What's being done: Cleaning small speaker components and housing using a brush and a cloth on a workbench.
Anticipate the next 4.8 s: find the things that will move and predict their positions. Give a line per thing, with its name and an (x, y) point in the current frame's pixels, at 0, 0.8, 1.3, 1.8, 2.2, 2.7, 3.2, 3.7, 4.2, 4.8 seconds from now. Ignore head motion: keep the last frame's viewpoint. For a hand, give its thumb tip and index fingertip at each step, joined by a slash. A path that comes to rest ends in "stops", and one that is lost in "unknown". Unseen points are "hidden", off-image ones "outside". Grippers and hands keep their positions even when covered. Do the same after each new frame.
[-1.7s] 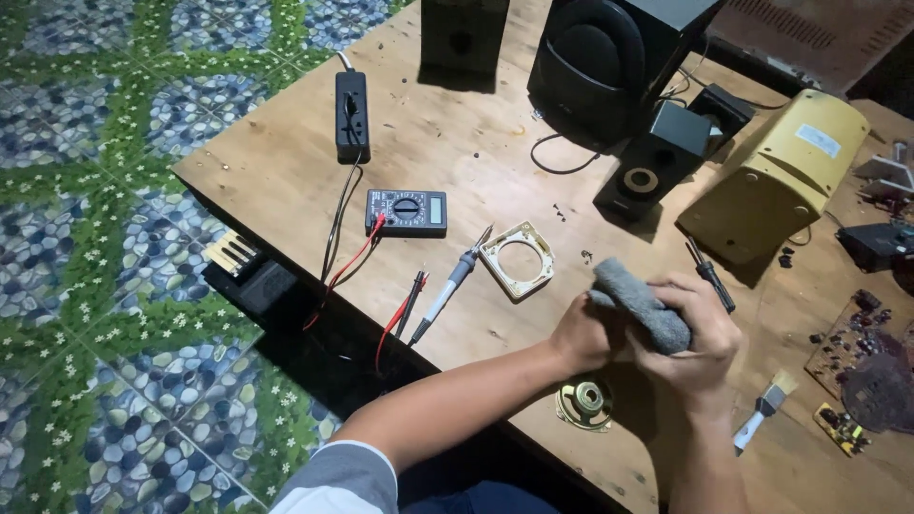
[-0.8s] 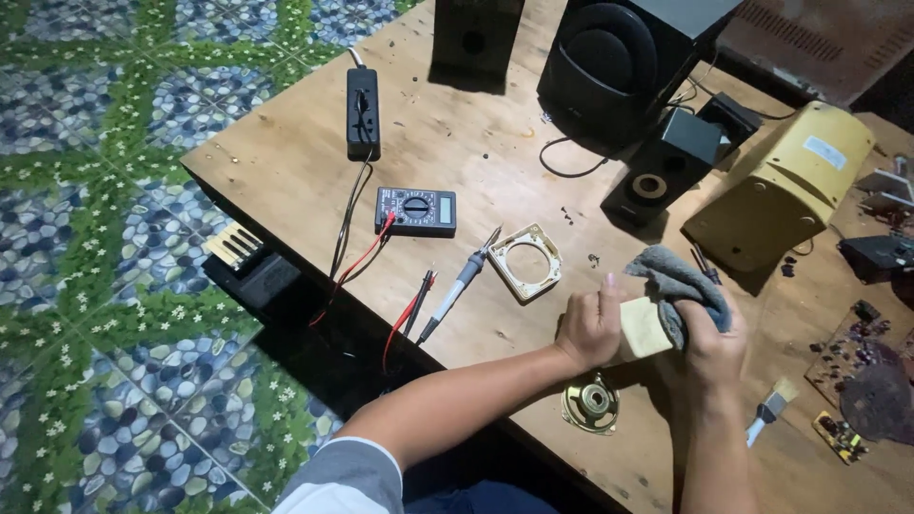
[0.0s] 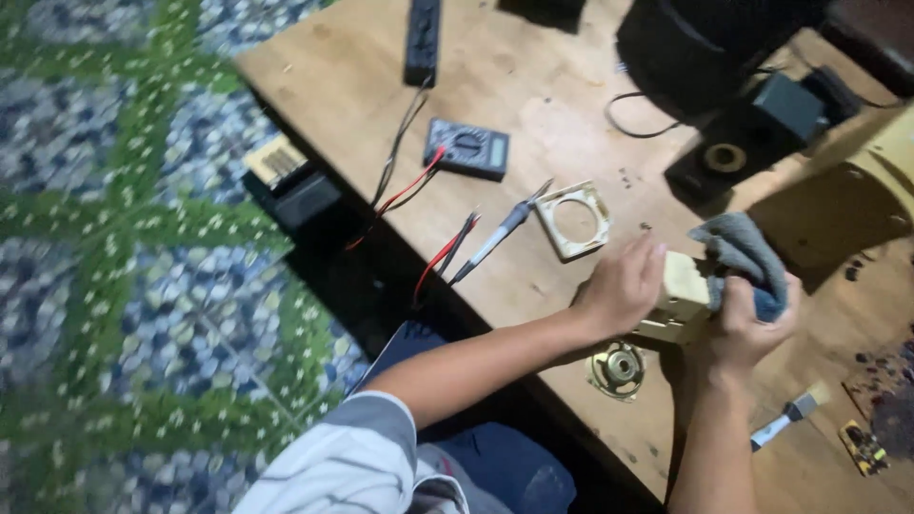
grey cleaning cloth: (745, 257) (741, 258) (698, 264) (689, 266) (672, 276) (670, 279) (722, 267) (671, 285) (720, 270) (683, 288)
small cream speaker housing: (677, 297) (671, 297) (645, 291) (659, 298) (667, 282) (668, 279) (671, 282) (685, 273) (671, 283) (692, 272)
left hand: (659, 252)/(658, 257) (648, 257)/(650, 267) (627, 234)/(634, 272) (628, 291)/(642, 264) (659, 344)/(678, 261) (637, 299)/(647, 237) (658, 332)/(643, 257) (650, 314)/(643, 258) (661, 331)/(645, 260) (652, 307)/(656, 244)
right hand: (737, 283)/(756, 258) (738, 280)/(753, 264) (669, 277)/(711, 263) (679, 272)/(701, 262) (655, 290)/(670, 275) (651, 293)/(675, 286) (711, 275)/(729, 254) (646, 288)/(669, 289) (708, 281)/(732, 253) (654, 314)/(678, 276)

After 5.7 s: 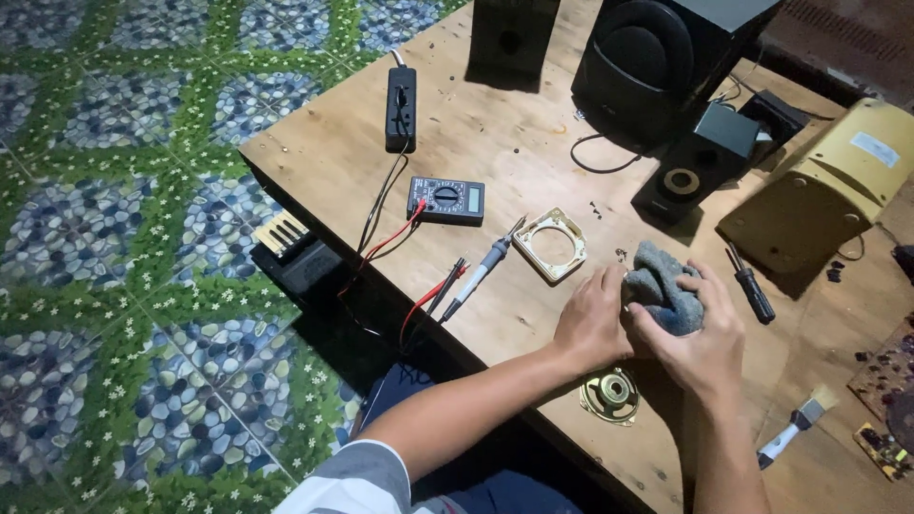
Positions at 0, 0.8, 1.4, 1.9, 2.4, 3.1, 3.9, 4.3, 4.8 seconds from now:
grey cleaning cloth: (663, 288) (684, 285) (654, 305) (653, 300) (628, 302) (668, 289) (706, 282) (690, 282) (654, 307)
small cream speaker housing: (640, 317) (638, 302) (620, 322) (623, 317) (628, 319) (636, 322) (660, 316) (653, 315) (643, 340)
left hand: (630, 327)/(625, 278) (662, 344)/(640, 262) (607, 275)/(626, 285) (612, 273)/(627, 297) (613, 297)/(622, 305) (604, 275)/(617, 305) (624, 280)/(638, 304) (616, 283)/(632, 307) (628, 309)/(635, 324)
right hand: (635, 308)/(677, 283) (656, 314)/(697, 271) (631, 335)/(657, 289) (624, 321)/(654, 290) (604, 316)/(632, 279) (687, 313)/(694, 274) (711, 295)/(701, 295) (694, 293)/(694, 276) (632, 328)/(661, 293)

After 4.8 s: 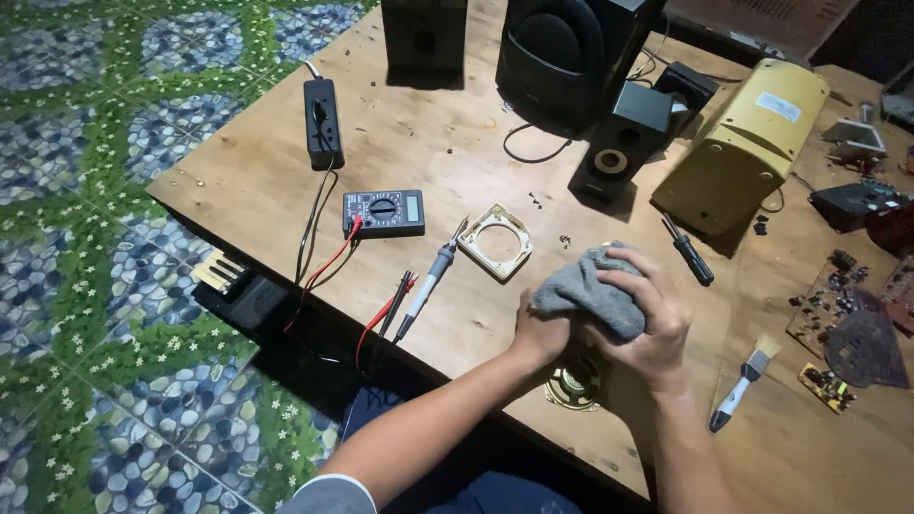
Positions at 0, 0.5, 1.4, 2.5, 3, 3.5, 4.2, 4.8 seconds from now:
grey cleaning cloth: (591, 290) (592, 288) (624, 299) (640, 259) (643, 258) (623, 270) (643, 275) (657, 284)
small cream speaker housing: (588, 323) (577, 324) hidden (609, 299) (607, 293) (584, 306) (594, 292) (617, 318)
left hand: (570, 295)/(579, 309) (553, 270)/(567, 291) (583, 304)/(570, 313) (591, 237)/(592, 270) (587, 237)/(591, 266) (592, 255)/(578, 270) (585, 245)/(588, 271) (604, 250)/(607, 300)
right hand: (574, 314)/(595, 276) (571, 311)/(606, 261) (608, 319)/(633, 272) (636, 278)/(658, 250) (641, 277)/(664, 256) (598, 288)/(630, 260) (632, 293)/(657, 260) (657, 296)/(664, 282)

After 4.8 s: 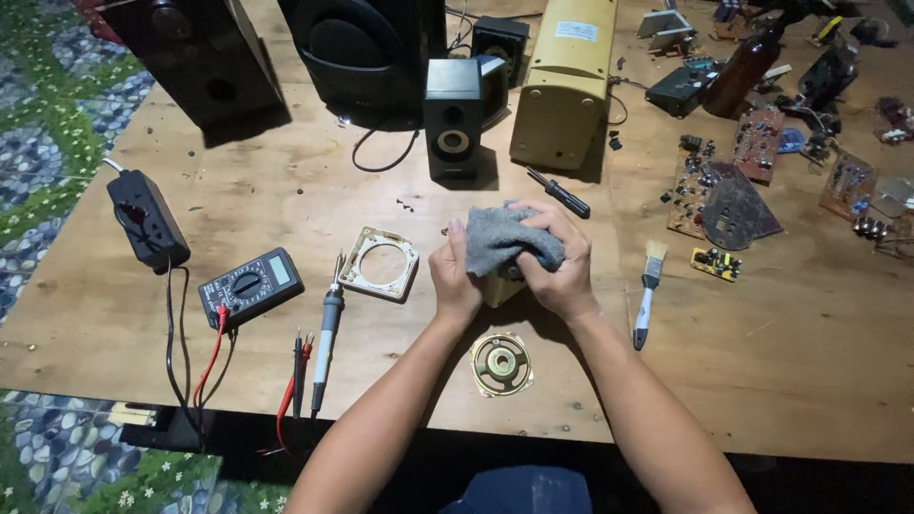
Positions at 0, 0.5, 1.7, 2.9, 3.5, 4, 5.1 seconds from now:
grey cleaning cloth: (508, 238) (501, 234) (496, 221) (475, 236) (483, 237) (492, 238) (487, 266)
small cream speaker housing: (498, 280) (488, 277) (477, 262) (471, 249) stops
left hand: (457, 223)/(484, 267) (434, 226)/(476, 267) (426, 227)/(471, 260) (419, 220)/(464, 252) (421, 217)/(466, 254) (419, 219)/(460, 259) (422, 232)/(469, 256)
right hand: (513, 250)/(514, 234) (498, 255)/(505, 220) (508, 233)/(497, 208) (464, 265)/(486, 240) (471, 269)/(487, 237) (475, 266)/(496, 240) (482, 258)/(492, 252)

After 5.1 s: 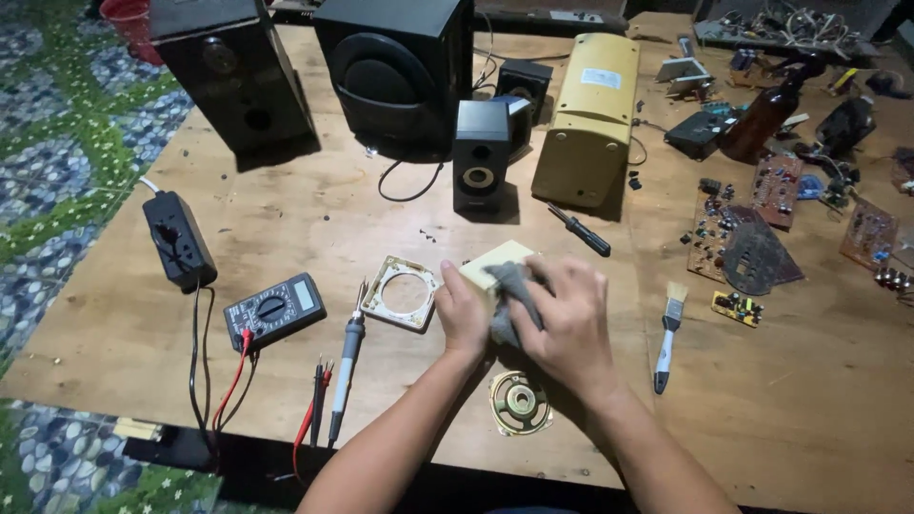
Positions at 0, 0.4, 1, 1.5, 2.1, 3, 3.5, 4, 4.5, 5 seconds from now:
grey cleaning cloth: (511, 303) (533, 298) (507, 272) (524, 270) (516, 270) (541, 271) (540, 285) (531, 293) (519, 302) (528, 295)
small cream speaker housing: (496, 277) (518, 273) (494, 275) (499, 275) (496, 283) (513, 302) (507, 294) (500, 300) (501, 293) (503, 286)
left hand: (446, 263)/(490, 289) (468, 258)/(498, 280) (442, 257)/(483, 282) (441, 258)/(486, 288) (444, 261)/(484, 291) (481, 259)/(508, 296) (474, 273)/(485, 293) (476, 272)/(486, 287) (490, 268)/(497, 304) (490, 266)/(484, 308)
right hand: (507, 294)/(517, 288) (532, 293)/(543, 291) (518, 290)/(502, 268) (537, 277)/(525, 263) (524, 276)/(522, 256) (525, 266)/(525, 266) (528, 256)/(512, 245) (513, 272)/(519, 275) (503, 278)/(507, 271) (532, 247)/(528, 246)

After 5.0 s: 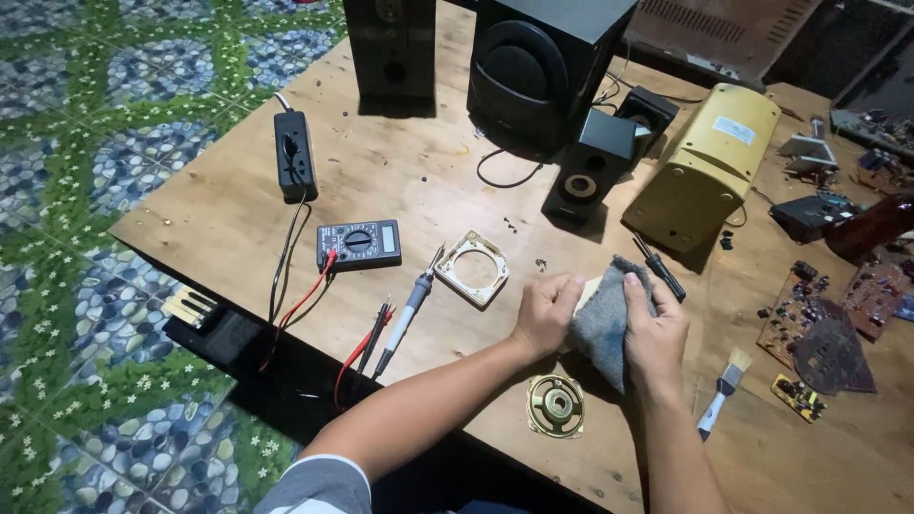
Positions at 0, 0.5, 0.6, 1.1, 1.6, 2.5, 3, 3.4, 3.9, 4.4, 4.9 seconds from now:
grey cleaning cloth: (608, 317) (632, 320) (601, 324) (614, 327) (612, 333) (611, 337) (610, 342) (633, 334) (623, 339) stops
small cream speaker housing: (588, 300) (598, 310) (583, 313) (586, 316) (581, 321) (582, 312) (582, 320) (596, 319) (588, 325) (590, 326) (593, 318)
left hand: (583, 278)/(563, 313) (581, 284)/(571, 320) (581, 281)/(571, 319) (579, 282)/(570, 322) (572, 279)/(583, 309) (612, 306)/(581, 342) (586, 285)/(582, 336) (578, 280)/(579, 329) (576, 283)/(584, 332) (574, 282)/(583, 331) (590, 283)/(600, 282)
right hand: (629, 274)/(624, 273) (673, 277)/(664, 273) (614, 285)/(646, 253) (617, 281)/(623, 277) (641, 282)/(618, 294) (632, 286)/(618, 274) (590, 308)/(600, 279) (646, 280)/(638, 270) (618, 276)/(612, 274) (629, 282)/(615, 285) (626, 289)/(623, 286)

